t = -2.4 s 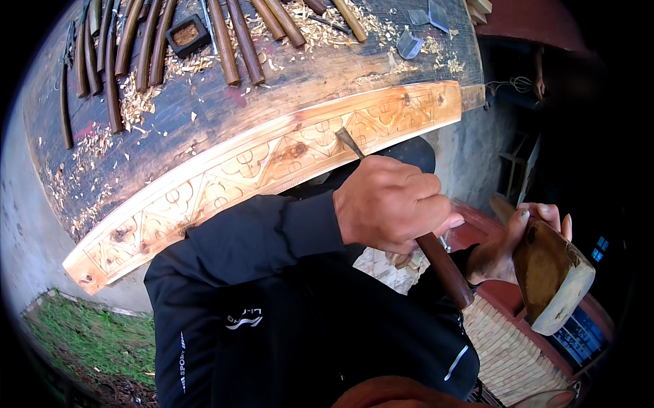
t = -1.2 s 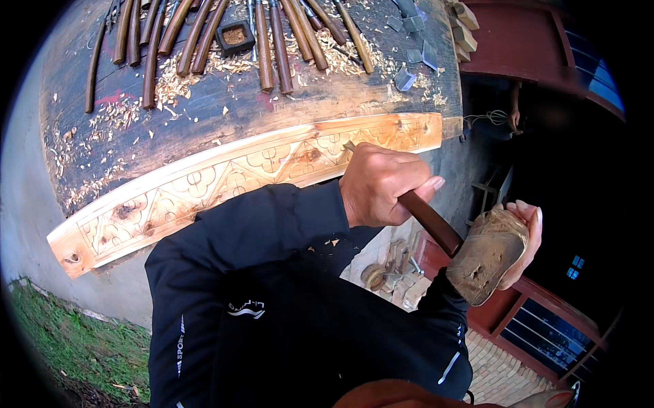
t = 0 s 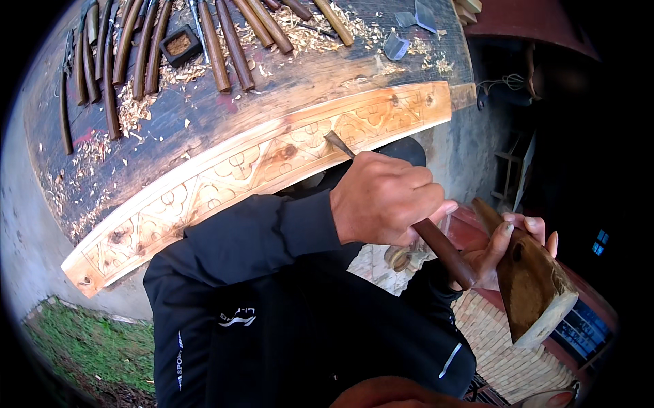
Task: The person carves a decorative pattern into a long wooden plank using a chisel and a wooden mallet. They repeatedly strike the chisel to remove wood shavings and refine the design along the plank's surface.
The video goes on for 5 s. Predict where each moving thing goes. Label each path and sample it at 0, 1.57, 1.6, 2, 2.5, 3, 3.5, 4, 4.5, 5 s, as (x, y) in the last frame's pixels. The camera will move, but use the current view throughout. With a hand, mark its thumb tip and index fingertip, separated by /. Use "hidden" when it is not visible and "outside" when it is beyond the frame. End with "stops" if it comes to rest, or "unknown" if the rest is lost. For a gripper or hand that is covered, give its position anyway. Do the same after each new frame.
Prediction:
chisel with dark wooden handle: (405, 212) (389, 225) (392, 226) (411, 205) (411, 196) (420, 185) (432, 147) (434, 152) (409, 203) (426, 170)
wooden mallet: (526, 275) (512, 239) (508, 236) (504, 226) (508, 220) (510, 215) (565, 230) (545, 159) (522, 203) (524, 200)
left hand: (439, 204)/(407, 205) (425, 235)/(389, 221) (429, 235)/(394, 221) (441, 204)/(415, 198) (444, 196)/(417, 192) (453, 178)/(426, 178) (465, 139)/(436, 146) (463, 151)/(430, 152) (448, 210)/(417, 201) (457, 171)/(432, 168)
right hand: (508, 224)/(552, 234) (489, 204)/(527, 203) (486, 204)/(521, 200) (478, 197)/(510, 189) (478, 191)/(513, 183) (480, 186)/(516, 177) (555, 200)/(582, 199) (515, 165)/(545, 159) (485, 179)/(528, 169) (484, 174)/(526, 165)

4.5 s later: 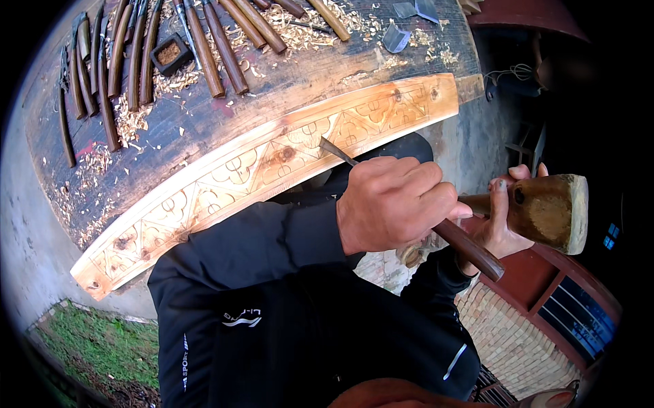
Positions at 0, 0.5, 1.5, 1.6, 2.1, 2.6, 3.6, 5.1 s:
chisel with dark wooden handle: (415, 208) (434, 173) (435, 116) (437, 117) (436, 122) (423, 206) (420, 198) (429, 170)
wooden mallet: (535, 209) (537, 206) (579, 186) (581, 179) (544, 81) (556, 196) (549, 186) (530, 159)
left hand: (456, 216)/(423, 207) (467, 174)/(441, 171) (450, 116)/(435, 115) (449, 116)/(434, 115) (446, 121)/(430, 122) (457, 201)/(433, 206) (454, 191)/(432, 195) (455, 156)/(423, 166)
right hand: (498, 182)/(543, 172) (496, 177)/(540, 167) (580, 161)/(598, 149) (603, 163)/(607, 143) (544, 109)/(563, 87) (520, 166)/(556, 152) (511, 160)/(553, 147) (524, 164)/(558, 156)

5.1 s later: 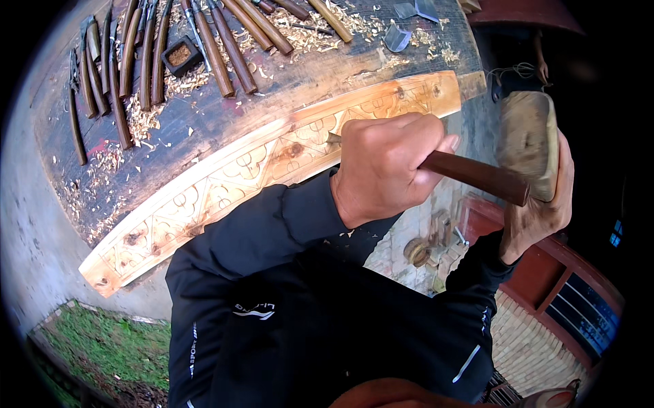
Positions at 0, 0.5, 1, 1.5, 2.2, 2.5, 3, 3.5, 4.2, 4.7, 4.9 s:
chisel with dark wooden handle: (429, 161) (420, 193) (434, 114) (434, 116) (256, 122) (65, 126) (93, 64) (119, 38) (209, 122) stops
wooden mallet: (527, 148) (559, 212) (584, 194) (593, 127) (439, 161) (441, 165) (438, 163) stops
left hand: (454, 147)/(423, 157) (455, 186)/(426, 188) (445, 109)/(429, 113) (447, 113)/(428, 118) (315, 56)/(298, 104) unknown
right hand: (522, 153)/(555, 143) (520, 171)/(557, 159) (594, 176)/(607, 162) (555, 119)/(573, 112) (425, 166)/(419, 141) (424, 170)/(420, 144) (420, 173)/(417, 145) stops

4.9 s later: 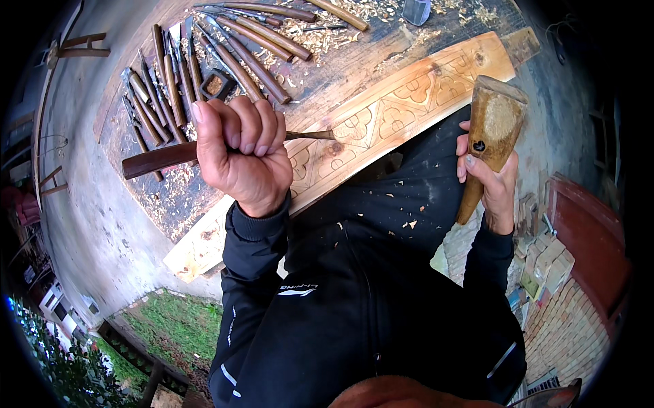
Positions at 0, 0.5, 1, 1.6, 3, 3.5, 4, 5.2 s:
chisel with dark wooden handle: (229, 145) (235, 151) (263, 106) (293, 95) (266, 77) (259, 90) (232, 133) (299, 118)
wooden mallet: (489, 141) (477, 134) hidden hidden hidden hidden (537, 92) (350, 195)
left hand: (191, 105)/(228, 143) (234, 99)/(268, 136) (279, 52)/(300, 94) (333, 43)/(330, 97) (295, 29)/(288, 83) (291, 40)/(293, 92) (203, 82)/(237, 133) (328, 60)/(330, 105)

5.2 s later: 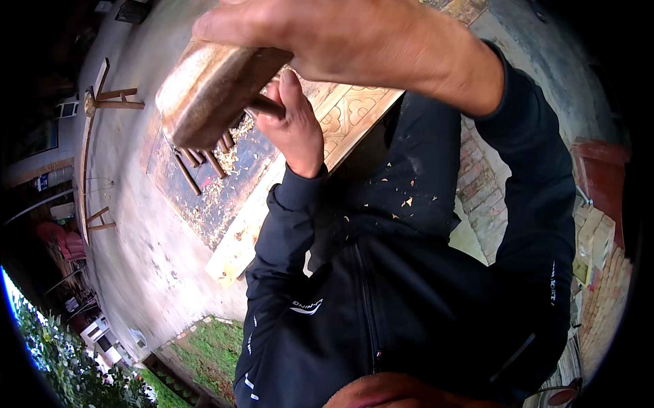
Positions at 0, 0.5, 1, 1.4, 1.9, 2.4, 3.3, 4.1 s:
chisel with dark wooden handle: (278, 111) (287, 103) (253, 123) (256, 121) (269, 116) (356, 95) (372, 94) (381, 115)
wooden mallet: (220, 87) (237, 45) (335, 29) (328, 32) (320, 40) outside (536, 58) (560, 62)
left hand: (285, 71)/(299, 100) (308, 77)/(311, 105) (248, 88)/(268, 123) (258, 86)/(275, 120) (274, 82)/(287, 121) (365, 72)/(359, 99) (380, 66)/(371, 96) (399, 84)/(377, 112)
right hand: outside outside (338, 28)/outside (338, 34)/outside (342, 32)/outside unknown

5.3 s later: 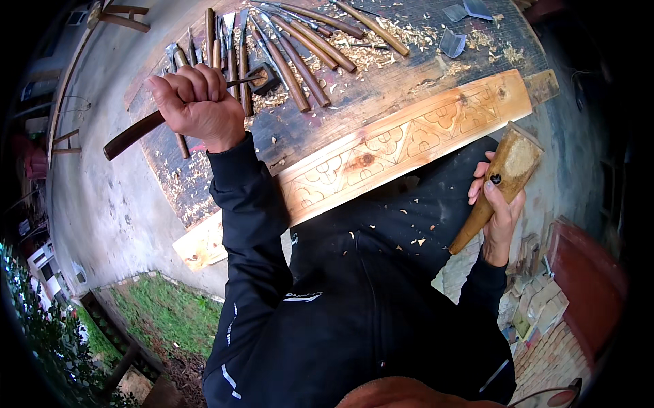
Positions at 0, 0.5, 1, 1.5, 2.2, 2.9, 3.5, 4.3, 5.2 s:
chisel with dark wooden handle: (182, 106) (222, 160) (296, 174) (300, 171) (302, 168) (351, 126) (353, 136) (323, 135) (433, 140)
wooden mallet: (503, 182) (498, 178) (497, 179) (498, 178) (499, 178) (489, 100) (348, 234) (274, 212) (616, 237)
left hand: (145, 84)/(187, 103) (158, 171)/(228, 157) (233, 163)/(296, 177) (243, 152)/(300, 174) (250, 144)/(302, 172) (382, 89)/(378, 130) (395, 107)/(379, 124) (375, 96)/(363, 133) (479, 132)/(438, 162)
right hand: (487, 182)/(491, 153) (484, 179)/(483, 158) (485, 181)/(485, 154) (483, 180)/(482, 165) (483, 180)/(482, 166) (499, 118)/(527, 74) (430, 156)/(485, 118) (393, 129)/(454, 89) unknown

